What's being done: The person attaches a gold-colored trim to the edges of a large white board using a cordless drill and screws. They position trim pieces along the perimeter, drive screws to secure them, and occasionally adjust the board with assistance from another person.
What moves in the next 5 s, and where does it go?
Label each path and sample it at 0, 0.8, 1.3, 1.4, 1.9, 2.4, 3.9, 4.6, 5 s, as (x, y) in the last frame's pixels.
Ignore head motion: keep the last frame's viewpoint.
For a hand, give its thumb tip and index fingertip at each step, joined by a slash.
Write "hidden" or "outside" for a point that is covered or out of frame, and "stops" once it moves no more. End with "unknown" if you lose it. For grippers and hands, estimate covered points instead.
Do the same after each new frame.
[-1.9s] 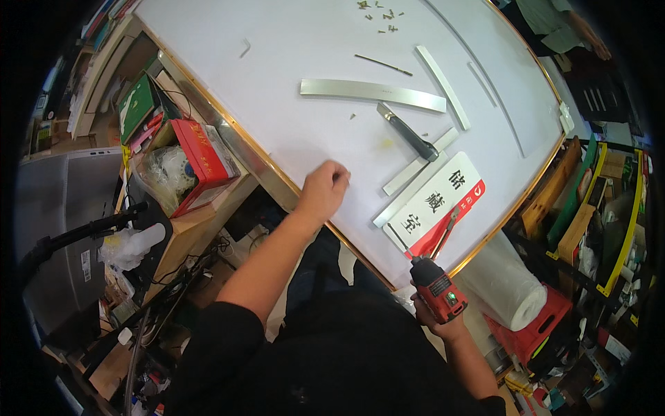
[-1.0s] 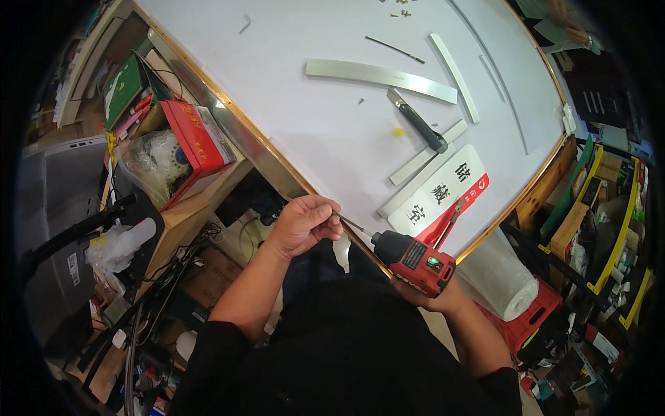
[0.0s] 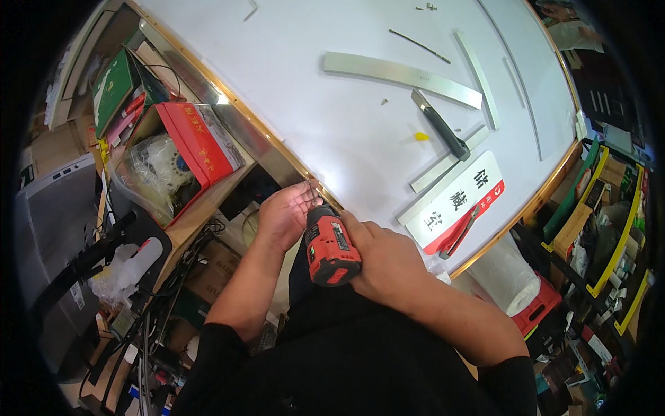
red and black cordless drill: (331, 248) (319, 236) (300, 233) (301, 233) (304, 226) (304, 225) (305, 224) (320, 243) (437, 182)
small screw: (311, 184) (309, 180) (308, 174) (308, 173) (308, 171) (309, 171) (308, 170) hidden hidden
left hand: (302, 182)/(314, 181) (302, 180)/(315, 182) (287, 155)/(289, 171) (288, 154)/(290, 168) (290, 156)/(291, 166) (291, 157)/(292, 166) (291, 158)/(293, 166) (291, 157)/(292, 166) (306, 164)/(294, 170)
right hand: (350, 266)/(348, 215) (344, 255)/(344, 207) (331, 241)/(334, 209) (333, 242)/(337, 211) (334, 237)/(338, 218) (335, 234)/(338, 214) (337, 231)/(341, 213) (348, 264)/(341, 204) (454, 201)/(456, 157)

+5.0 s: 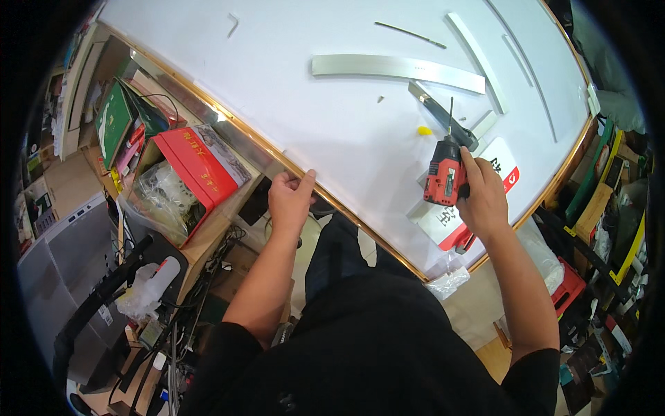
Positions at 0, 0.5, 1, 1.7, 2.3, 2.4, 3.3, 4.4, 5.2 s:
large white board with gold trim: (362, 47) (362, 47) (375, 35) (373, 36) (376, 37) stops
left hand: (311, 170)/(302, 176) (293, 165)/(291, 175) (294, 165)/(290, 173) (281, 161)/(295, 156) (285, 159)/(294, 161) (291, 161)/(295, 167) (321, 182)/(311, 186) stops
right hand: (465, 194)/(463, 148) (472, 203)/(486, 170) (483, 251)/(461, 245) (489, 252)/(466, 246) (488, 251)/(466, 244) stops

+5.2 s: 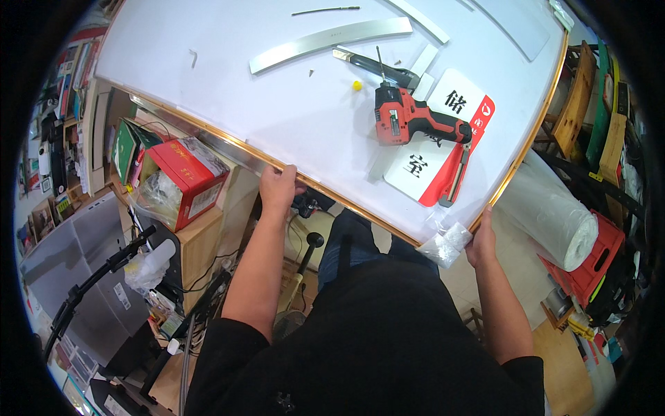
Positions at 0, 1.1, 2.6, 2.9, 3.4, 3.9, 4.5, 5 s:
large white board with gold trim: (303, 27) (303, 29) (300, 47) (299, 49) (300, 47) (298, 44) (300, 42) (303, 27)
left hand: (293, 164)/(289, 168) (293, 165)/(289, 170) (280, 173)/(281, 180) (277, 174)/(279, 179) (277, 175)/(279, 180) (276, 178)/(277, 179) (280, 174)/(280, 179) (287, 168)/(286, 174)
right hand: (489, 205)/(468, 209) (489, 205)/(468, 210) (487, 226)/(472, 223) (488, 232)/(472, 228) (487, 230)/(471, 227) (487, 229)/(472, 225) (487, 227)/(471, 223) (485, 215)/(468, 211)

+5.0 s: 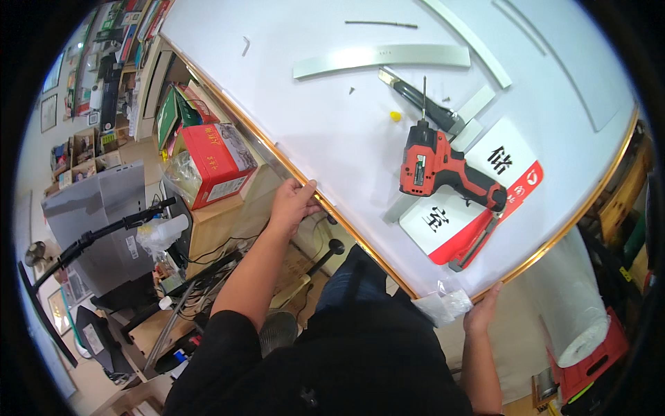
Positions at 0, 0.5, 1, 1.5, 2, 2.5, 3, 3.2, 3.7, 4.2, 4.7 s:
large white board with gold trim: (359, 36) (360, 21) (362, 16) (357, 2) stops
left hand: (312, 179)/(312, 184) (326, 176)/(324, 182) (328, 173)/(325, 180) (330, 181)/(341, 189) (342, 179)/(360, 183) (359, 205)/(370, 208) (389, 252)/(403, 250) (385, 256)/(400, 253) (414, 328)/(421, 325) (466, 315)/(466, 318) (481, 308)/(481, 314)
right hand: (499, 284)/(485, 273) (508, 270)/(494, 267) (507, 265)/(492, 269) (497, 283)/(495, 283) (487, 313)/(488, 312) (546, 289)/(544, 291) (564, 256)/(564, 258) (562, 240)/(563, 236) (602, 188)/(602, 183) (590, 172)/(589, 169) (599, 168)/(598, 164)

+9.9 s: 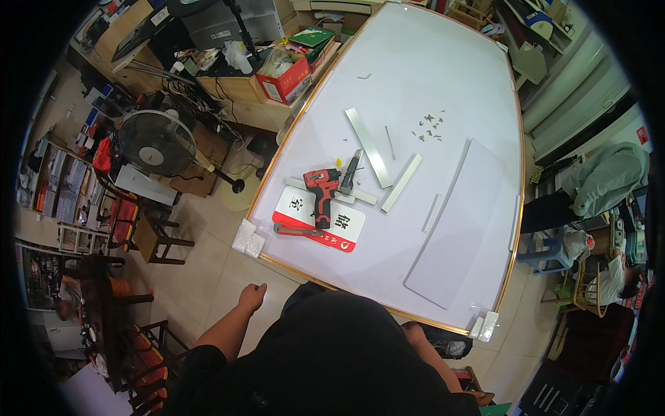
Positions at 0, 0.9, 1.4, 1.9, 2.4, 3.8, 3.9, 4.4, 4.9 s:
left hand: (265, 284)/(258, 291) (235, 235)/(228, 232) (274, 172)/(266, 166) (275, 170)/(266, 162) (276, 171)/(268, 164) (275, 171)/(271, 172) (275, 171)/(270, 171) (275, 172)/(270, 172) (277, 167)/(269, 167)

